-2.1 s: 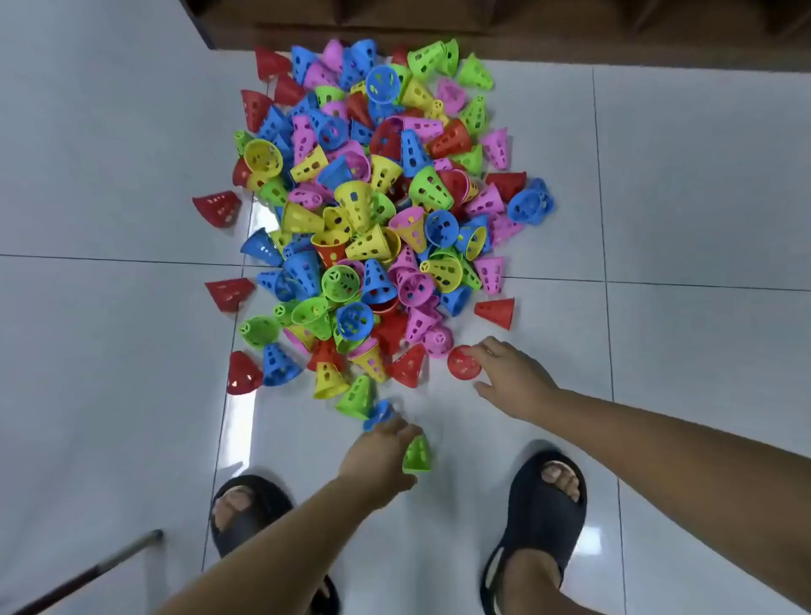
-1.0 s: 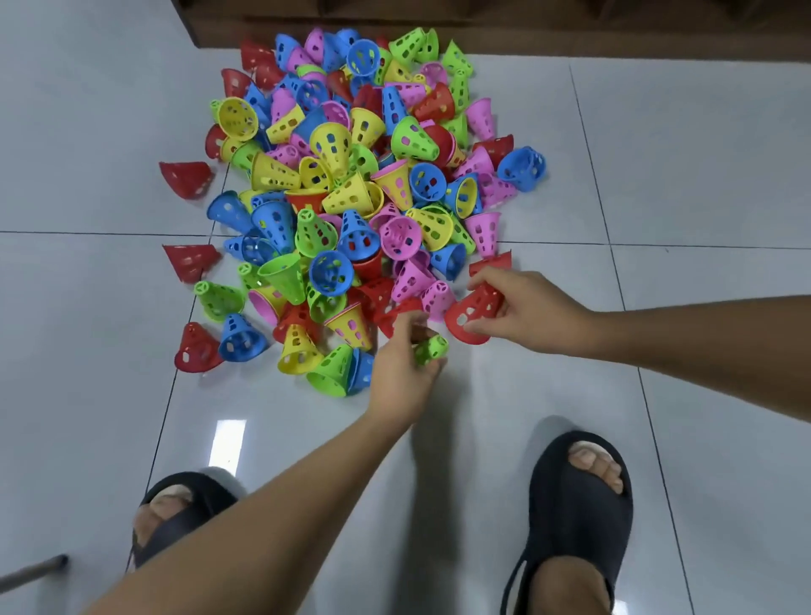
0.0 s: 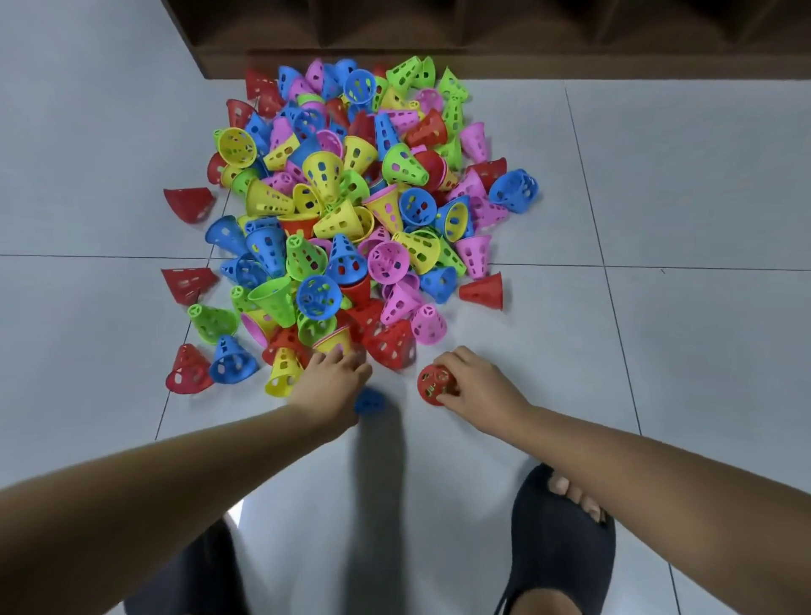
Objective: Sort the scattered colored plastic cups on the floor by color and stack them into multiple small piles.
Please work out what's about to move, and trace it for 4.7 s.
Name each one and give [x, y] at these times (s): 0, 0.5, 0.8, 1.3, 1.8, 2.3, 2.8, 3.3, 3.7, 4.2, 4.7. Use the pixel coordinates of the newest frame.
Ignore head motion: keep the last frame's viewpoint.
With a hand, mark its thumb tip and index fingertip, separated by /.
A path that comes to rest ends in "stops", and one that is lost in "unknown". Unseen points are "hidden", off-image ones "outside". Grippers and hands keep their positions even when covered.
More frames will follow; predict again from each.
red perforated cup: [435, 384] [438, 366] hidden hidden hidden hidden hidden hidden hidden hidden hidden
blue perforated cup: [370, 402] [407, 326] [450, 350] [438, 375] hidden hidden hidden hidden hidden hidden hidden
red perforated cup: [483, 290] [472, 289] [488, 304] [457, 337] [453, 363] [458, 358] [458, 358] hidden hidden hidden hidden
red perforated cup: [392, 344] [392, 344] [392, 344] [392, 344] [394, 345] [393, 336] [445, 340] [440, 378] hidden hidden hidden
pink perforated cup: [428, 325] [428, 325] [428, 325] [428, 325] [428, 325] [427, 323] [458, 310] [461, 355] [443, 376] [407, 377] [407, 377]
green perforated cup: [323, 397] [323, 397] [323, 397] [323, 397] [323, 397] [323, 397] [323, 397] [323, 397] [347, 400] [333, 398] [332, 419]
left hand: [354, 417]/[362, 379] [418, 341]/[404, 319] [457, 364]/[445, 340] [432, 391]/[431, 360] [406, 365]/[387, 335] [406, 348]/[390, 324] [459, 348]/[441, 320] [461, 387]/[445, 360] [356, 397]/[357, 375] [320, 386]/[297, 377] [336, 414]/[308, 398]
right hand: [441, 399]/[438, 369] [485, 312]/[483, 281] [501, 327]/[502, 299] [442, 357]/[450, 325] [444, 392]/[452, 358] [431, 314]/[428, 288] [466, 309]/[463, 289] [476, 349]/[473, 328] [447, 381]/[446, 358] [416, 355]/[411, 335] [418, 330]/[394, 304]

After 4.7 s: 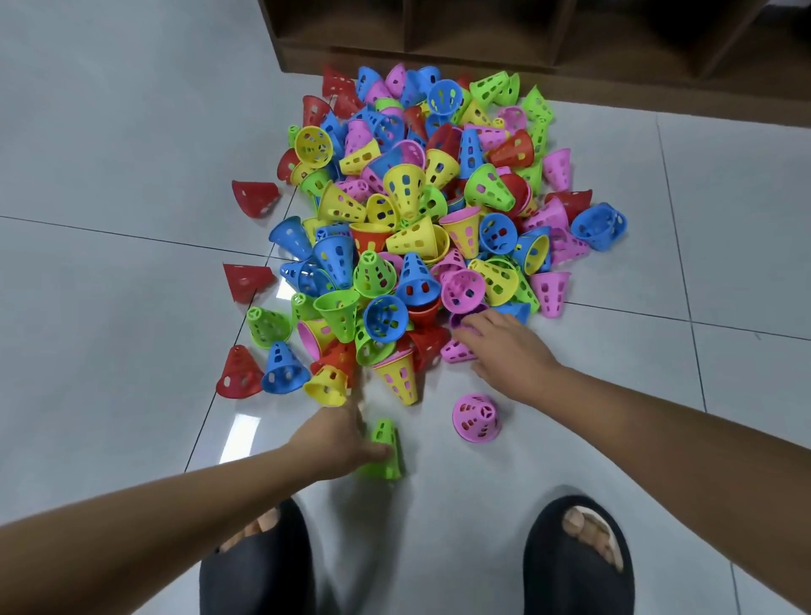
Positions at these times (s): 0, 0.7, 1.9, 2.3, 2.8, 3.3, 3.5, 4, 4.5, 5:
pink perforated cup: [459, 347] [493, 410] hidden hidden hidden hidden hidden hidden hidden hidden
green perforated cup: [381, 450] [424, 396] [434, 411] [434, 411] [434, 411] [434, 411] [434, 411] hidden hidden hidden
blue perforated cup: [513, 312] [513, 312] [505, 340] [467, 361] [450, 359] [455, 353] [442, 402] [436, 414] hidden hidden
yellow perforated cup: [327, 385] [327, 385] [331, 382] [331, 398] [334, 421] [373, 391] [392, 376] [421, 395] [425, 404] [425, 404]
red perforated cup: [336, 359] [336, 359] [336, 359] [336, 359] [336, 359] [336, 359] [336, 359] [336, 359] [346, 365] [341, 378]
pink perforated cup: [463, 290] [463, 290] [463, 290] [463, 290] [463, 290] [463, 290] [463, 290] [463, 290] [460, 292] [459, 320]
left hand: [391, 449]/[359, 423] [432, 403]/[418, 372] [341, 384]/[333, 360] [343, 390]/[311, 400] [340, 424]/[314, 404] [378, 410]/[358, 381] [397, 392]/[374, 356] [420, 407]/[411, 373] [360, 369]/[357, 348] [353, 388]/[334, 369]
right hand: [485, 366]/[462, 335] [481, 419]/[485, 392] [512, 369]/[519, 336] [489, 395]/[505, 353] [435, 344]/[472, 348] [452, 364]/[464, 341] [443, 420]/[444, 383] [461, 401]/[454, 369] [462, 298]/[464, 268] [449, 327]/[475, 307]

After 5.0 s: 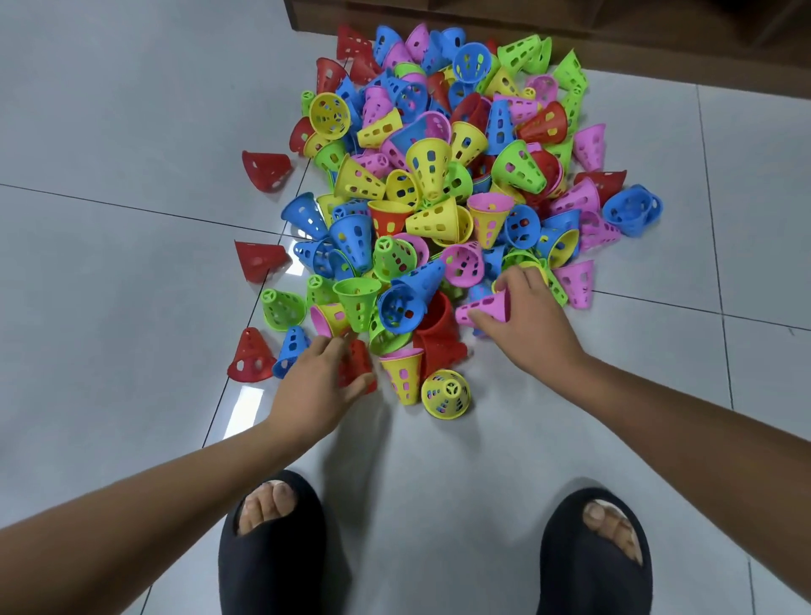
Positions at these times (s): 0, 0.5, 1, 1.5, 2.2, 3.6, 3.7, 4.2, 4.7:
red perforated cup: [357, 364] [358, 380] [351, 385] [403, 361] [330, 465] [326, 406] [350, 392] [409, 367] [447, 394]
pink perforated cup: [483, 308] [509, 366] [513, 373] [447, 394] [434, 404] [434, 404] [434, 404] [434, 404] hidden
blue perforated cup: [480, 294] [480, 294] [480, 294] [480, 294] [488, 344] [453, 379] [453, 379] [455, 403] hidden
pink perforated cup: [491, 308] [491, 308] [491, 308] [491, 308] [491, 308] [491, 308] [491, 308] [491, 308] [500, 384]
yellow cup with pink cup nested inside: [403, 374] [403, 374] [403, 374] [403, 374] [402, 381] [379, 404] stops
left hand: [372, 376]/[352, 356] [374, 386]/[345, 367] [364, 409]/[353, 376] [416, 379]/[395, 341] [399, 391]/[400, 363] [348, 388]/[339, 366] [372, 371]/[362, 351] [412, 348]/[395, 332] [443, 404]/[444, 376]
right hand: [473, 316]/[502, 295] [498, 378]/[508, 320] [501, 387]/[511, 372] [446, 406]/[451, 365] [498, 361]/[487, 330] [463, 394]/[460, 359] [462, 393]/[459, 358] [463, 412]/[463, 377] [497, 396]/[488, 367]

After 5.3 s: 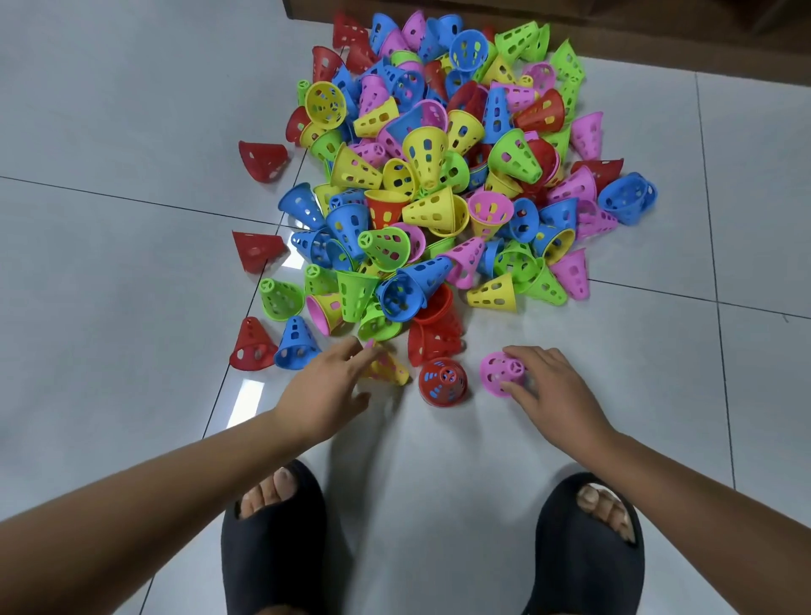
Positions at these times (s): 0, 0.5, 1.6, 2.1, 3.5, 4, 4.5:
pink perforated cup: [502, 373] [446, 371] hidden hidden hidden hidden hidden
yellow cup with pink cup nested inside: [385, 366] [369, 368] [428, 384] [428, 384] hidden hidden hidden
yellow perforated cup: [493, 293] [493, 293] [492, 297] [502, 329] hidden hidden hidden
blue perforated cup: [297, 345] [297, 345] [315, 354] [303, 355] [426, 383] stops
red perforated cup: [252, 345] [252, 345] [252, 345] [252, 345] [252, 345] [228, 329] [271, 323]
red plastic cup: [436, 309] [436, 309] [436, 309] [436, 309] [436, 309] [460, 334] [419, 308]
left hand: [365, 401]/[379, 354] [366, 390]/[360, 351] [338, 356]/[339, 332] [318, 364]/[304, 363] [395, 380]/[389, 345] [242, 341]/[220, 316] [285, 342]/[270, 323]
right hand: [507, 385]/[508, 354] [467, 377]/[475, 333] [509, 320]/[500, 282] [513, 364]/[517, 318] [479, 348]/[469, 307] [491, 338]/[491, 327] [498, 328]/[498, 324]

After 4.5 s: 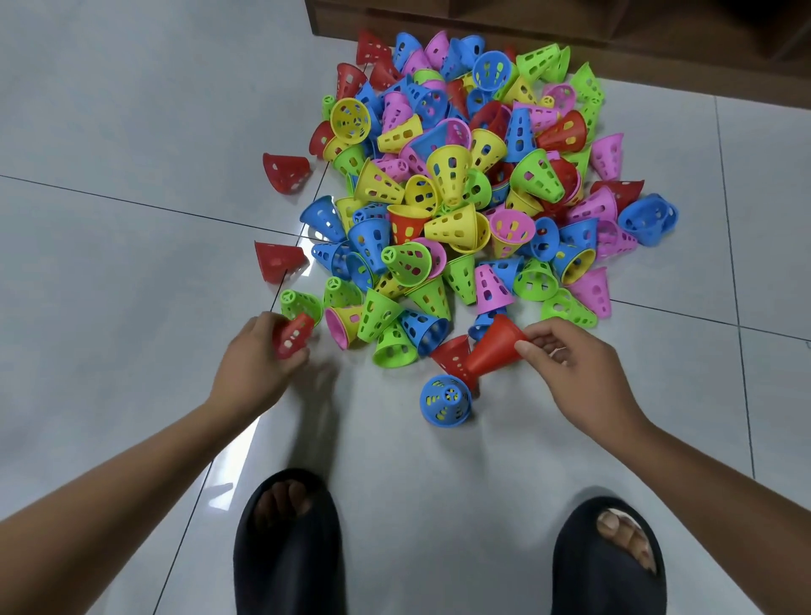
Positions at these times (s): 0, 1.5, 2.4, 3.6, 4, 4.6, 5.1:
red perforated cup: [293, 335] [447, 399] [447, 399] hidden hidden hidden hidden
red perforated cup: [454, 358] [461, 361] [509, 341] [453, 401] stops
green perforated cup: [378, 314] [382, 313] [426, 317] hidden hidden hidden hidden
blue perforated cup: [487, 325] [487, 325] [487, 325] [487, 325] [501, 323] [496, 374] [503, 340]
yellow cup with pink cup nested inside: [343, 326] [343, 326] [343, 326] [343, 326] [354, 325] [340, 359] [382, 334]
left hand: [305, 354]/[290, 335] [380, 328]/[391, 291] [390, 316]/[389, 317] [388, 365]/[390, 366] [358, 338]/[356, 319] [333, 379]/[335, 334] [392, 348]/[385, 320]
right hand: [521, 347]/[522, 344] [484, 363]/[458, 343] [539, 340]/[535, 341] [509, 381]/[504, 376] [502, 350]/[495, 319] [500, 402]/[505, 356] [508, 353]/[502, 349]

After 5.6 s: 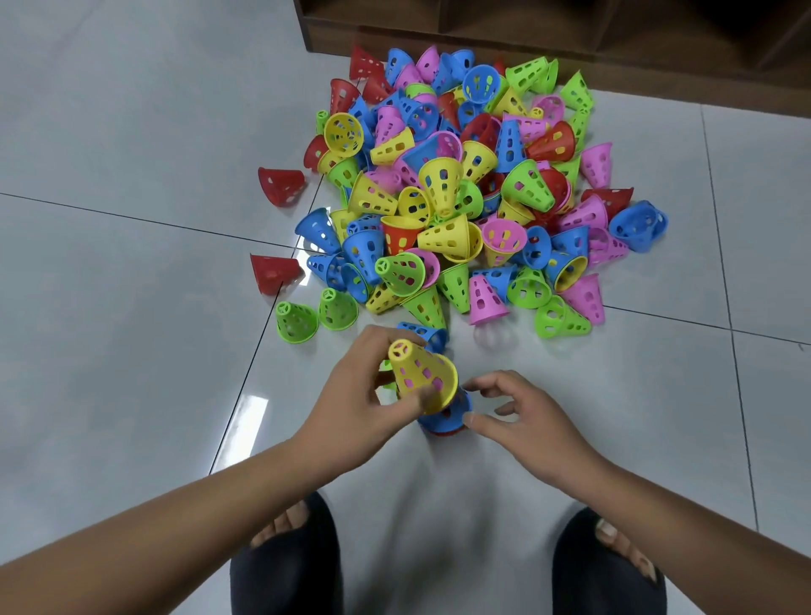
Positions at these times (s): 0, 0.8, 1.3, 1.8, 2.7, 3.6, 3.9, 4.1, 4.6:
yellow cup with pink cup nested inside: [422, 375] [443, 408] [443, 408] [443, 408] hidden hidden hidden hidden hidden
blue perforated cup: [426, 335] [426, 335] [415, 334] [453, 334] [477, 385] hidden hidden hidden hidden
green perforated cup: [297, 321] [312, 320] [312, 348] [390, 345] [444, 406] stops
green perforated cup: [388, 375] [388, 375] [388, 375] [388, 375] [388, 375] [411, 372] [398, 380] [401, 383] [393, 393]
pink perforated cup: [485, 301] [485, 301] [485, 301] [485, 301] [485, 301] [493, 306] [497, 319] [491, 347] [461, 390]
left hand: [429, 387]/[422, 347] [336, 334]/[331, 309] [311, 353]/[315, 332] [384, 346]/[376, 314] [445, 412]/[439, 370] [413, 390]/[407, 360] [402, 388]/[392, 368] [403, 402]/[388, 370] [396, 408]/[386, 361]
right hand: [466, 418]/[466, 392] [471, 358]/[462, 343] [449, 355]/[428, 337] [489, 348]/[488, 340] [479, 404]/[483, 400] [490, 331]/[494, 316] [503, 338]/[504, 333] [511, 353]/[516, 350] [494, 393]/[492, 386]

